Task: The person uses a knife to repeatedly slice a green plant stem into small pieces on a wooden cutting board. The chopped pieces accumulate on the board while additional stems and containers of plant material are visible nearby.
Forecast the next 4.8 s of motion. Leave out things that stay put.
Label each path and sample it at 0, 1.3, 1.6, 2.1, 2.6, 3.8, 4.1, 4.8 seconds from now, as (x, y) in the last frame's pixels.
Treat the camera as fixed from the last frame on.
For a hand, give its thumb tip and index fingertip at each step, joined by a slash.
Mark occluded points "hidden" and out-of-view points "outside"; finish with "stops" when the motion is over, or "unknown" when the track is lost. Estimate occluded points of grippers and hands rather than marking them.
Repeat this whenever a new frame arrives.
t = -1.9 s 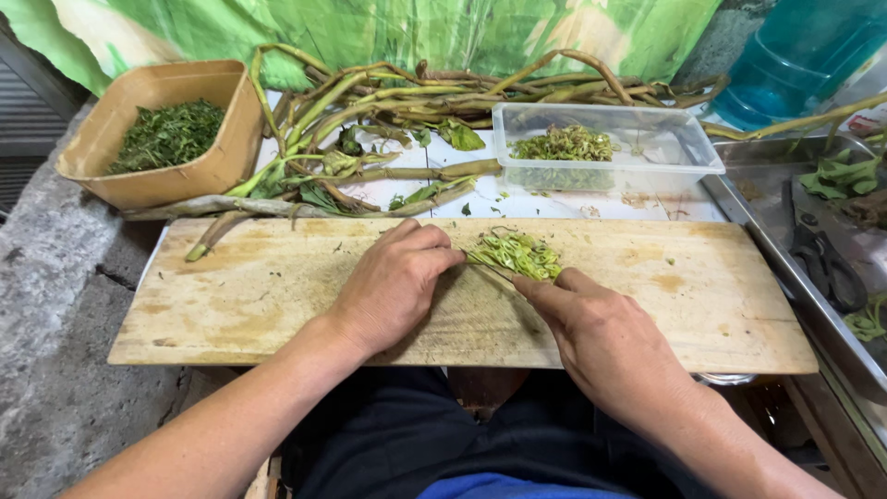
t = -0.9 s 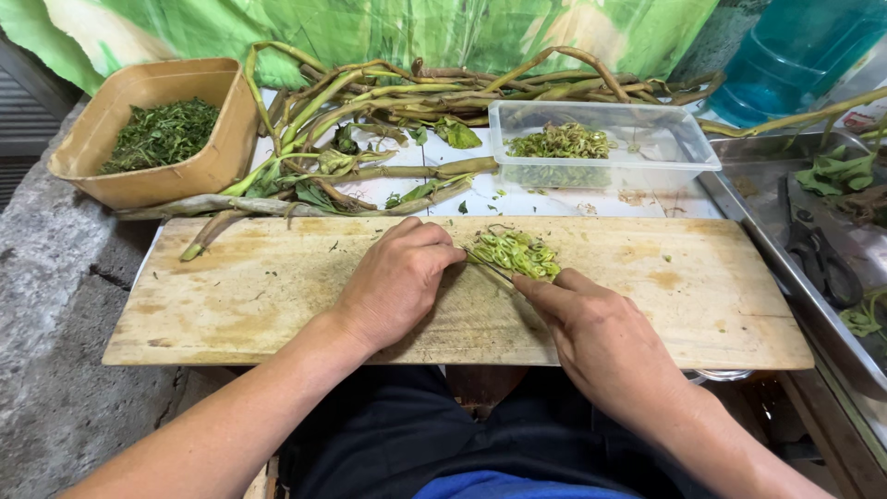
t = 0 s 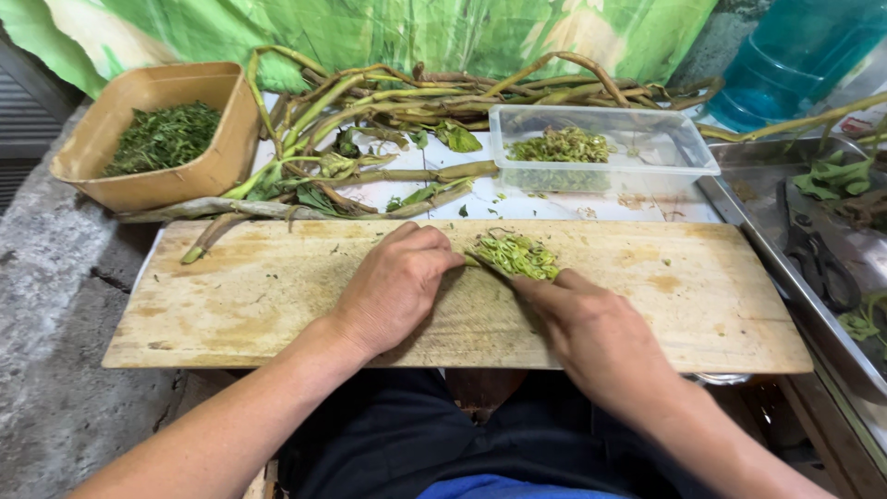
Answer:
small kitchen knife: (498, 272) (496, 273) (492, 273) (484, 267) (498, 276) (495, 274) (473, 264) (503, 281)
right hand: (534, 307)/(517, 276) (543, 314)/(511, 278) (529, 314)/(507, 280) (523, 302)/(502, 270) (544, 321)/(514, 279) (534, 316)/(508, 276) (508, 296)/(490, 264) (550, 321)/(520, 282)

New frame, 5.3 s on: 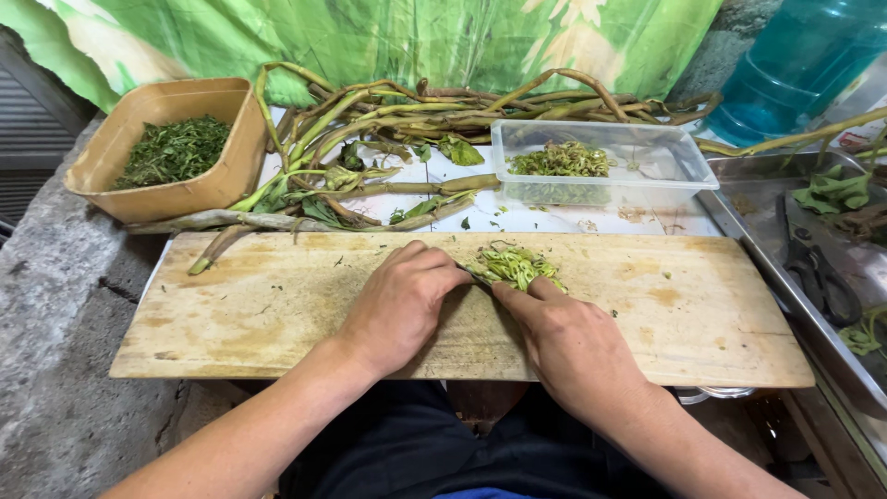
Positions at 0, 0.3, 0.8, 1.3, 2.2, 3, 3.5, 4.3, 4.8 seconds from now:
small kitchen knife: (481, 280) (506, 282) (501, 296) (477, 284) (476, 282) (508, 296) (482, 284) (502, 296) (472, 280)
right hand: (518, 317)/(497, 280) (539, 316)/(522, 287) (546, 333)/(516, 299) (518, 316)/(496, 285) (517, 315)/(492, 282) (551, 332)/(524, 296) (520, 316)/(498, 287) (551, 335)/(518, 298) (508, 313)/(488, 281)

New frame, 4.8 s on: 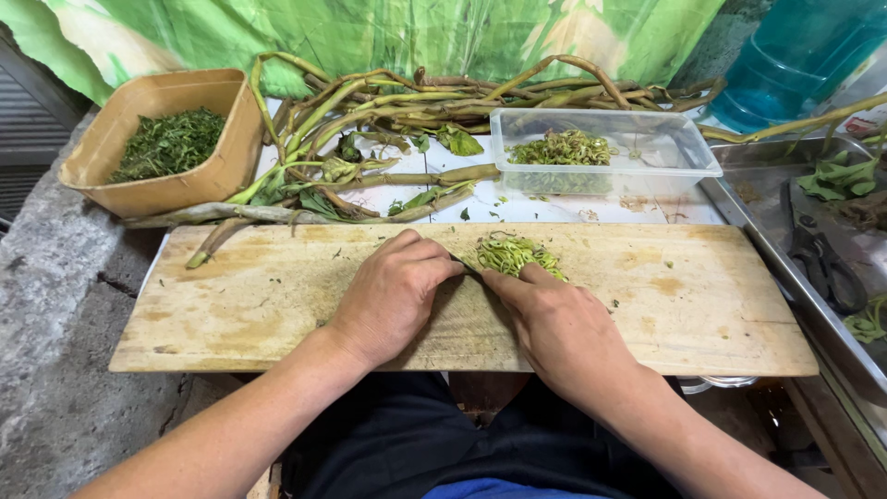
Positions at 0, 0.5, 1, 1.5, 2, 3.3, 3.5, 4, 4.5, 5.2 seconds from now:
small kitchen knife: (471, 270) (498, 285) (478, 277) (481, 270) (496, 285) (501, 281) (502, 285) (470, 270) (495, 284) (467, 271)
right hand: (508, 303)/(487, 272) (546, 320)/(518, 287) (514, 311)/(489, 275) (519, 302)/(501, 276) (541, 320)/(513, 287) (539, 317)/(520, 288) (547, 323)/(520, 289) (504, 300)/(486, 271) (542, 321)/(514, 290) (498, 297)/(480, 268)

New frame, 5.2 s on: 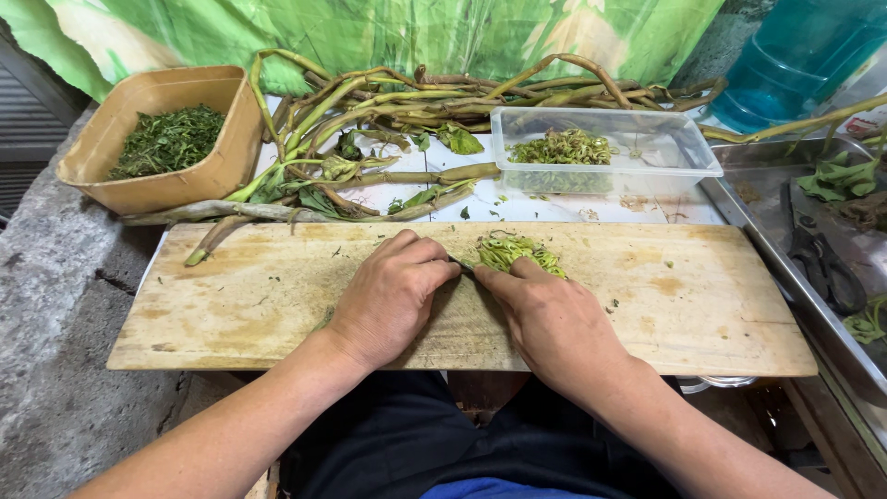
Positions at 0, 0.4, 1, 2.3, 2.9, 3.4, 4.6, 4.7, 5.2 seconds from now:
small kitchen knife: (467, 270) (514, 279) (500, 286) (493, 283) (490, 281) (491, 283) (499, 282) (500, 283) (474, 270)
long green plant stem: (469, 272) (471, 272) (469, 271) (327, 318) stops
right hand: (498, 296)/(480, 267) (550, 314)/(530, 280) (551, 326)/(517, 288) (535, 324)/(506, 285) (527, 312)/(508, 283) (540, 323)/(506, 285) (544, 321)/(514, 285) (550, 325)/(516, 287) (511, 301)/(491, 272)

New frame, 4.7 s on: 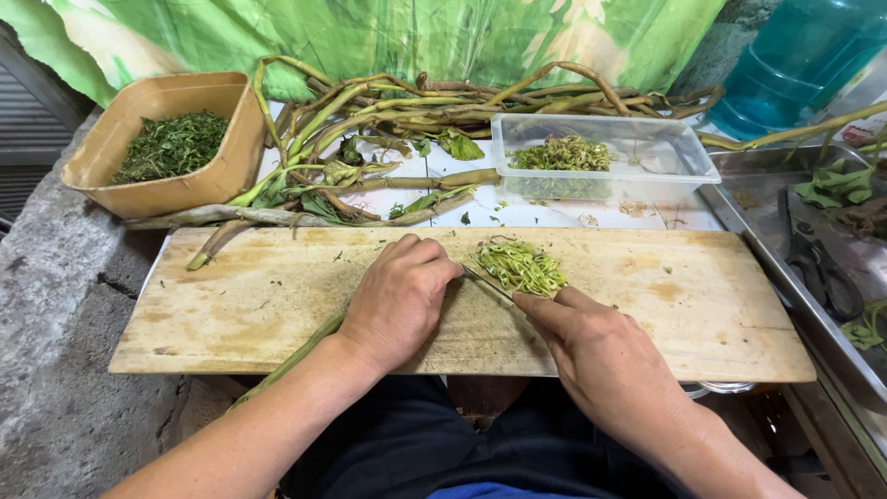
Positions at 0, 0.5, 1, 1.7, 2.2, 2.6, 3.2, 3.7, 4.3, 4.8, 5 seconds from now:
small kitchen knife: (499, 288) (473, 275) (495, 284) (473, 278) (490, 281) (479, 281) (499, 276) (495, 288) (492, 284) (495, 290) (486, 283)
right hand: (549, 330)/(515, 292) (511, 306)/(490, 277) (541, 321)/(512, 287) (515, 311)/(489, 279) (538, 316)/(510, 285) (508, 313)/(490, 280) (536, 315)/(515, 279) (538, 330)/(507, 289) (528, 318)/(510, 285) (542, 329)/(510, 295) (521, 317)/(503, 288)

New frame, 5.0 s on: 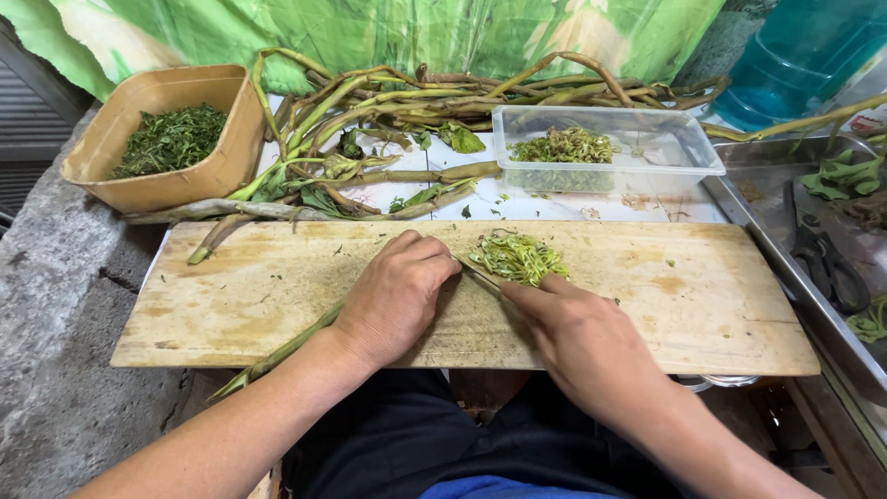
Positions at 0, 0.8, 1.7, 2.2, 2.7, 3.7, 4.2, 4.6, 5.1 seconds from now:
small kitchen knife: (486, 277) (496, 275) (467, 269) (494, 281) (483, 285) (490, 289) (466, 271) (494, 282) (476, 278)
right hand: (521, 312)/(503, 282) (536, 315)/(513, 280) (502, 299)/(481, 270) (542, 321)/(512, 282) (519, 319)/(497, 286) (538, 330)/(508, 291) (502, 303)/(486, 278) (538, 315)/(511, 282) (516, 316)/(492, 280)

